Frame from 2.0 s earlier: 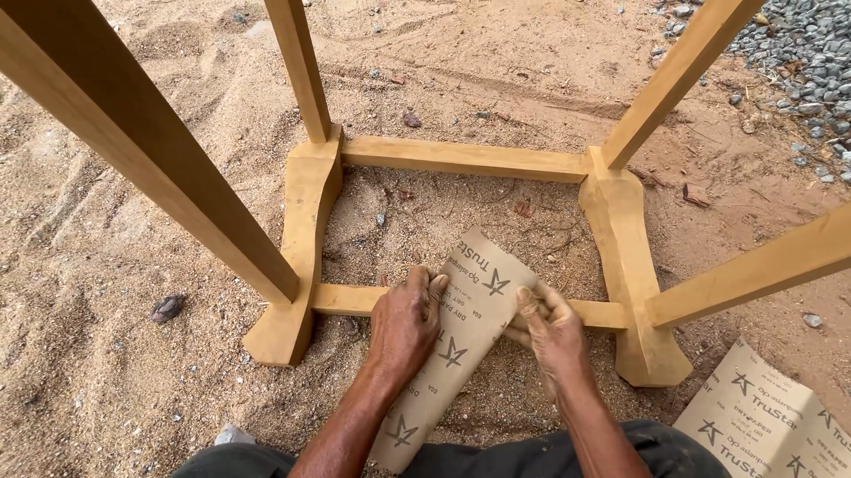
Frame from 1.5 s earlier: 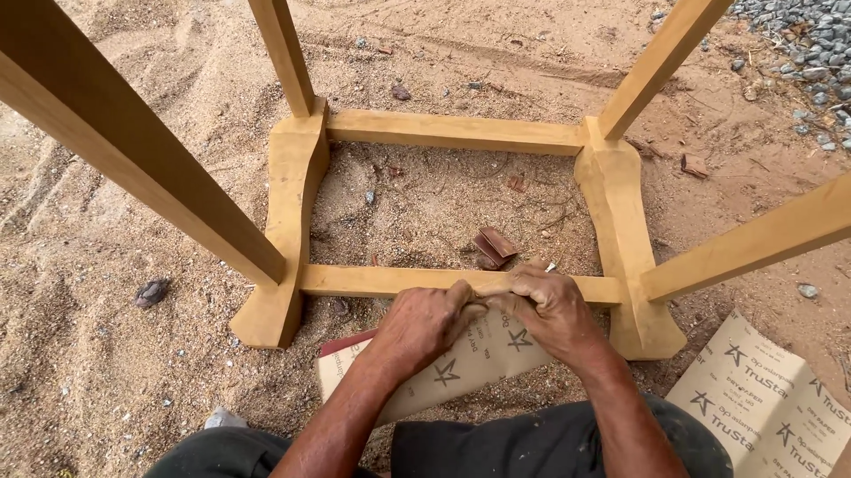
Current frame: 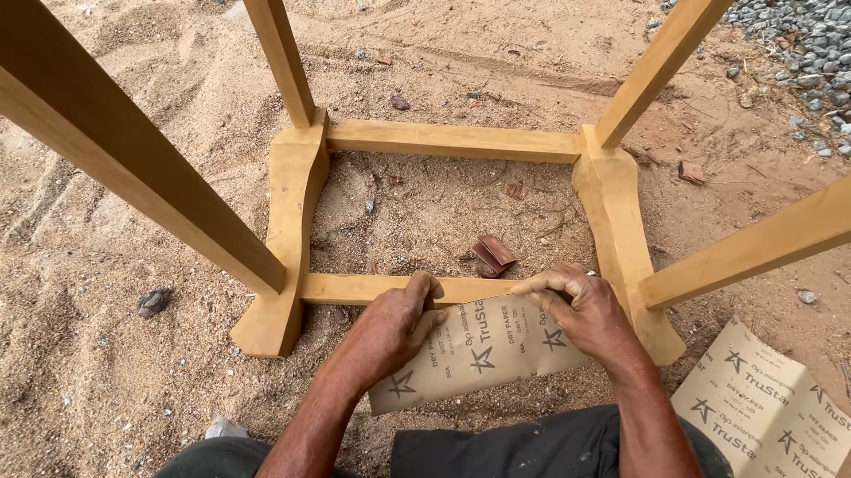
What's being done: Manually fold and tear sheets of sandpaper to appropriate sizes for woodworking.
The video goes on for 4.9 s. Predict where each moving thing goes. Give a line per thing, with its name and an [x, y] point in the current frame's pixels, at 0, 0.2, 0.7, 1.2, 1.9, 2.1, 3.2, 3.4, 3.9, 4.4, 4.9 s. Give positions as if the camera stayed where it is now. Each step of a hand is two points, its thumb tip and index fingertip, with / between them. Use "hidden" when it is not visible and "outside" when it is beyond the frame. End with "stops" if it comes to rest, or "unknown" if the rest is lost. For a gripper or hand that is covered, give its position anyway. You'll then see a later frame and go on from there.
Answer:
folded half sheet of sandpaper: [479, 348] [481, 348] [481, 347] [473, 338] [475, 345] [468, 330] [455, 297] [450, 298] [447, 291] [451, 291] [470, 298]
left hand: [445, 317]/[435, 315] [444, 313]/[439, 312] [457, 327]/[443, 315] [448, 314]/[443, 301] [469, 307]/[450, 314] [461, 298]/[441, 307] [428, 269]/[420, 283] [420, 263]/[411, 276] [420, 262]/[409, 277] [422, 265]/[414, 279] [435, 275]/[430, 288]
right hand: [528, 298]/[519, 290] [528, 299]/[519, 291] [529, 300]/[522, 292] [525, 299]/[515, 293] [523, 301]/[515, 294] [528, 279]/[536, 241] [472, 307]/[471, 292] [461, 314]/[456, 307] [471, 302]/[463, 300] [514, 277]/[488, 279] [471, 304]/[463, 300]

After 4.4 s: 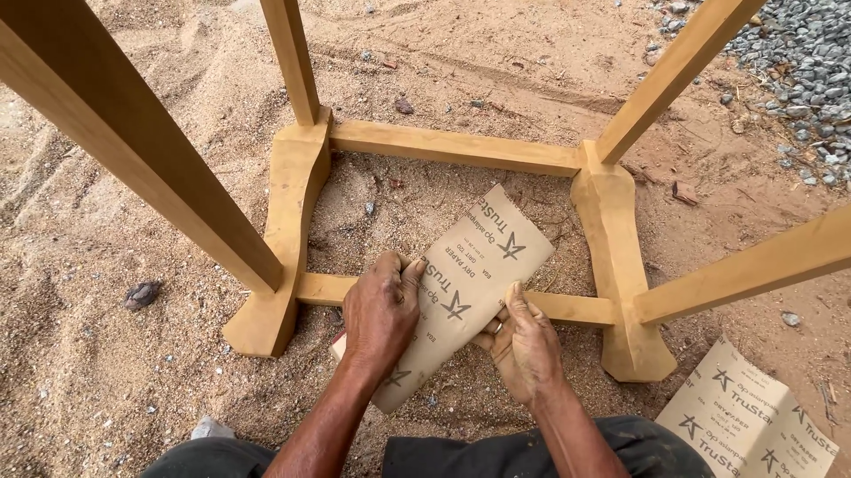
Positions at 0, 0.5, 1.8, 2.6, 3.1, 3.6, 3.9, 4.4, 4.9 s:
folded half sheet of sandpaper: [448, 295] [466, 303] [446, 279] [441, 274] [425, 259] [403, 244] [402, 240] [396, 232] [443, 244]
left hand: [420, 267]/[411, 281] [432, 278]/[426, 291] [407, 263]/[400, 275] [400, 255]/[396, 272] [390, 244]/[388, 260] [363, 234]/[362, 253] [364, 237]/[363, 255] [349, 229]/[354, 246] [406, 249]/[403, 259]
right hand: [512, 284]/[485, 285] [467, 309]/[458, 305] [455, 326]/[449, 329] [448, 333]/[439, 337] [448, 331]/[437, 337] [438, 343]/[433, 333] [435, 337]/[434, 345] [473, 338]/[456, 322] [482, 305]/[470, 286]

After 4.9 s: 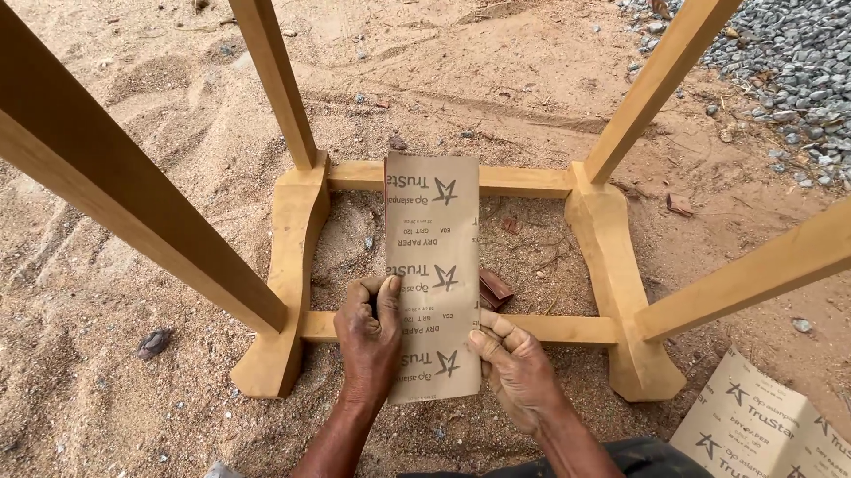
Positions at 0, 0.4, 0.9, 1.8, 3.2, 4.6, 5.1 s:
folded half sheet of sandpaper: [432, 276] [465, 299] [476, 313] [422, 282] [489, 314] outside outside
left hand: [396, 284]/[395, 294] [428, 308]/[424, 314] [437, 320]/[433, 327] [390, 291]/[390, 303] [451, 327]/[449, 331] outside outside
right hand: [475, 333]/[462, 314] [498, 310]/[485, 302] [507, 307]/[499, 297] [470, 329]/[457, 334] [531, 292]/[518, 281] outside outside

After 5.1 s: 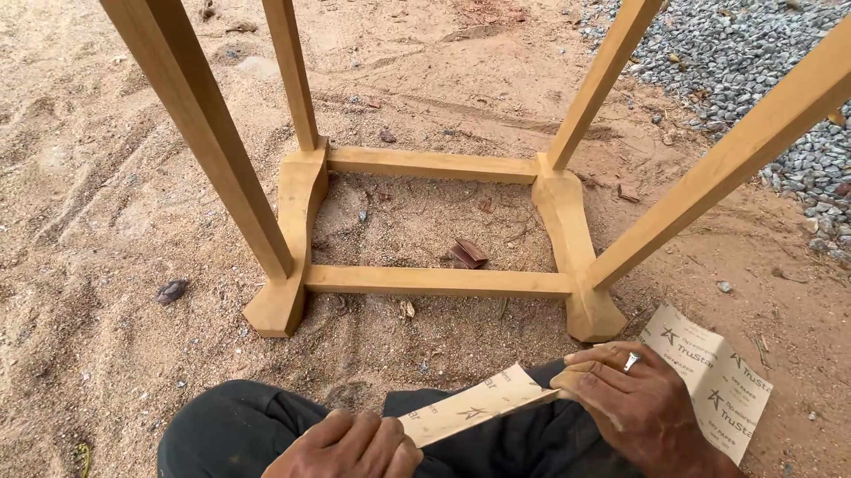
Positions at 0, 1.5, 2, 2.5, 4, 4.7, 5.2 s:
folded half sheet of sandpaper: [481, 402] [591, 402] [554, 405] [535, 403] [447, 310] [435, 312] [416, 309]
right hand: [561, 395]/[563, 381] [649, 378]/[649, 392] [604, 369]/[613, 375] [594, 382]/[590, 385] [420, 247]/[417, 243] [404, 241]/[411, 242] [476, 295]/[482, 296]

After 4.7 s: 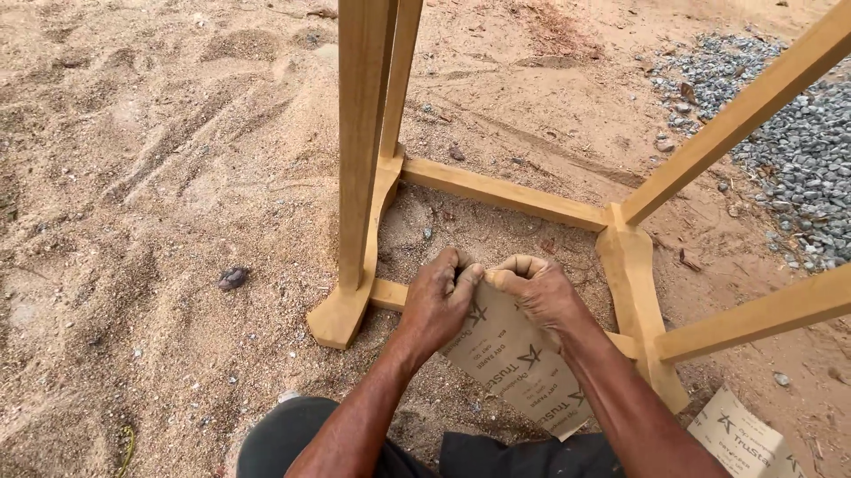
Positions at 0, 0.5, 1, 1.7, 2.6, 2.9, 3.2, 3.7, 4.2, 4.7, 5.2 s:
folded half sheet of sandpaper: [516, 361] [490, 351] [521, 314] [536, 377] [522, 374] [516, 370] [488, 360] [461, 306] [547, 322] [525, 368] [520, 376]
left hand: [475, 265]/[469, 280] [432, 244]/[428, 258] [550, 364]/[544, 363] [529, 319]/[513, 284] [513, 306]/[502, 303] [498, 293]/[483, 297] [439, 255]/[433, 265] [395, 242]/[393, 252] [581, 412]/[590, 389] [485, 280]/[492, 279] [495, 296]/[488, 302]
right hand: [490, 277]/[494, 278] [548, 345]/[552, 346] [642, 364]/[615, 369] [540, 341]/[531, 324] [519, 315]/[515, 311] [521, 317]/[516, 316] [551, 354]/[548, 356] [632, 388]/[627, 388] [582, 328]/[574, 323] [545, 355]/[538, 355] [508, 308]/[500, 300]

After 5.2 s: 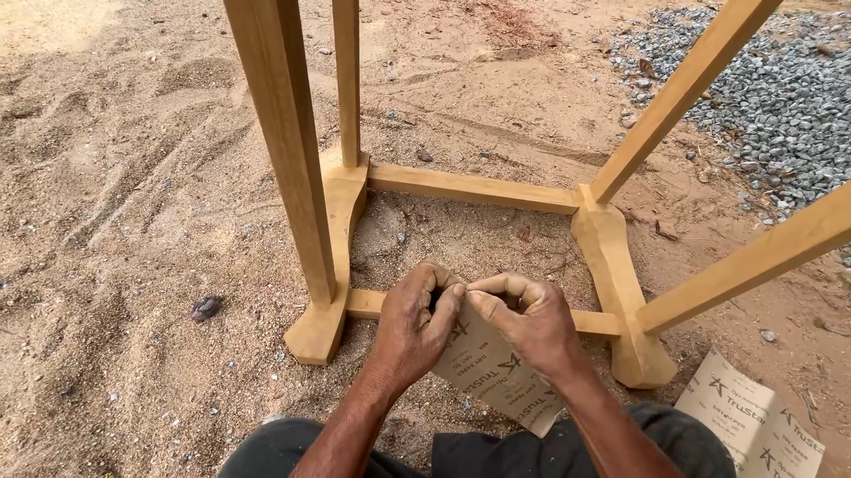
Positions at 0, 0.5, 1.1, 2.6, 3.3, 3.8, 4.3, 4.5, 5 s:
folded half sheet of sandpaper: [495, 365] [504, 363] [457, 352] [507, 358] [486, 360] [469, 344] [505, 279] [551, 310] [516, 330]
left hand: [460, 288]/[454, 295] [465, 280]/[452, 294] [380, 242]/[376, 261] [471, 288]/[464, 287] [464, 284]/[451, 290] [397, 249]/[397, 261] [530, 371]/[530, 359] [583, 448]/[571, 425] [503, 318]/[474, 308]
right hand: [477, 299]/[470, 292] [481, 299]/[485, 300] [564, 360]/[567, 363] [490, 291]/[484, 284] [498, 319]/[497, 317] [564, 352]/[564, 351] [607, 320]/[569, 328] [579, 314]/[561, 313] [558, 327]/[530, 314]

